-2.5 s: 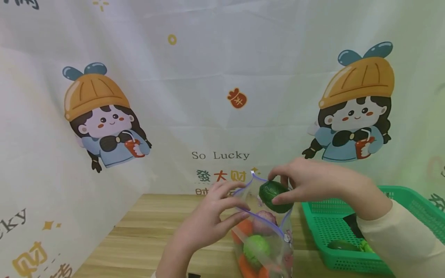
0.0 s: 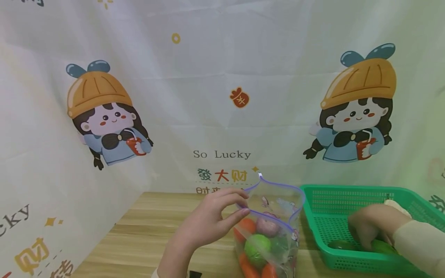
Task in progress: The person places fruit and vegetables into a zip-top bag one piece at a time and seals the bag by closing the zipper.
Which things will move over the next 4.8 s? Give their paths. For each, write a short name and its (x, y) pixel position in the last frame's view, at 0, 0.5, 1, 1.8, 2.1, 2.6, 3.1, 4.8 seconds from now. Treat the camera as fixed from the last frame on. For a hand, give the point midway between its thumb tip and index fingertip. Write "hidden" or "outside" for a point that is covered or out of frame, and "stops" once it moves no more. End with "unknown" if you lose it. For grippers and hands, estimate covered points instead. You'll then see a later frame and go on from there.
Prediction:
light green toy cabbage: hidden hidden hidden (254, 194) (254, 194) (257, 198) (261, 223) (261, 223)

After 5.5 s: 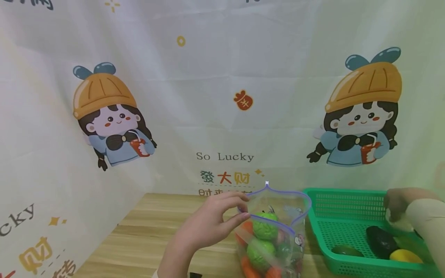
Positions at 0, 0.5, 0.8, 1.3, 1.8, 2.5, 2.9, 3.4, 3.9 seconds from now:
dark green lime: (284, 250) (284, 250) (284, 250) (284, 250) (284, 250) (278, 257) (283, 267) (277, 253) (282, 254)
light green toy cabbage: (265, 226) (265, 226) (265, 226) (265, 226) (265, 226) (256, 222) (254, 229) (246, 223) (250, 223)
white garlic bulb: hidden hidden (337, 181) (297, 193) (291, 224) (274, 229) (271, 240) (269, 226) (280, 225)
left hand: (241, 212) (241, 212) (242, 212) (243, 214) (243, 215) (230, 205) (227, 203) stops

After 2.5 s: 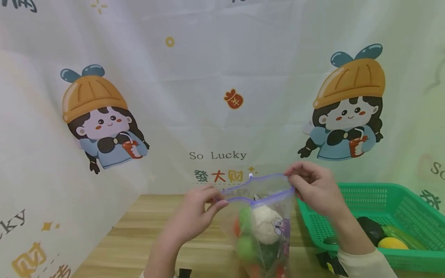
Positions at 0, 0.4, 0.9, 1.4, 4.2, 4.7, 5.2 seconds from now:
dark green lime: (268, 251) (274, 260) (268, 247) stops
light green toy cabbage: (248, 218) (245, 225) (238, 220) stops
white garlic bulb: (266, 224) (263, 235) (261, 221) (271, 219) (268, 218) stops
long green pepper: (403, 237) (403, 237) (403, 237) (403, 237) (403, 237) (376, 199) (368, 189)

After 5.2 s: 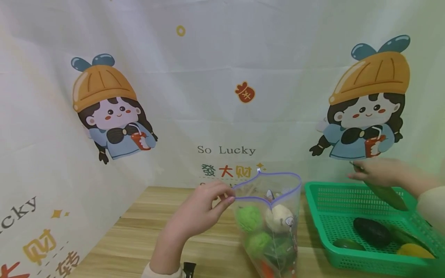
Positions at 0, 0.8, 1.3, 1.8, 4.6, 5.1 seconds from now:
long green pepper: (385, 192) (261, 197) (263, 225) (259, 234) (257, 225) (257, 225)
bunch of green pea pods: (410, 239) hidden hidden hidden (369, 173) (285, 160)
right hand: (336, 173) (247, 173) (247, 213) (254, 212) (339, 154) (281, 144)

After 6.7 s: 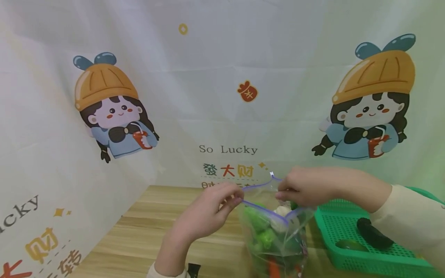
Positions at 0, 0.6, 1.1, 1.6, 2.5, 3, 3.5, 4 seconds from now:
black avocado: (374, 235) (374, 235) (363, 214) (354, 197) (293, 196) (273, 214) (270, 235) (270, 235)
left hand: (237, 198) (238, 197) (242, 200) (242, 198) (247, 200) (246, 194) (243, 189) (246, 193)
right hand: (273, 199) (319, 186) unknown

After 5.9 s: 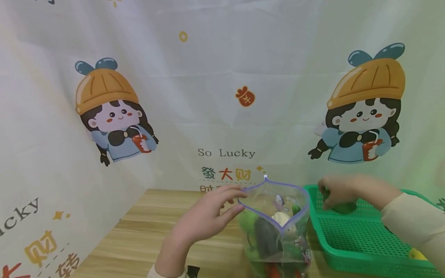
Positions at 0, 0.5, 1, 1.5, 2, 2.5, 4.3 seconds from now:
dark green lime: (341, 203) (312, 190) (281, 195) (270, 203) stops
yellow lemon: (417, 255) (417, 255) (417, 255) (417, 255) (417, 255) (417, 255) (376, 227)
right hand: (310, 199) (291, 180) (266, 186) (270, 189) (276, 186) (286, 183) (341, 209)

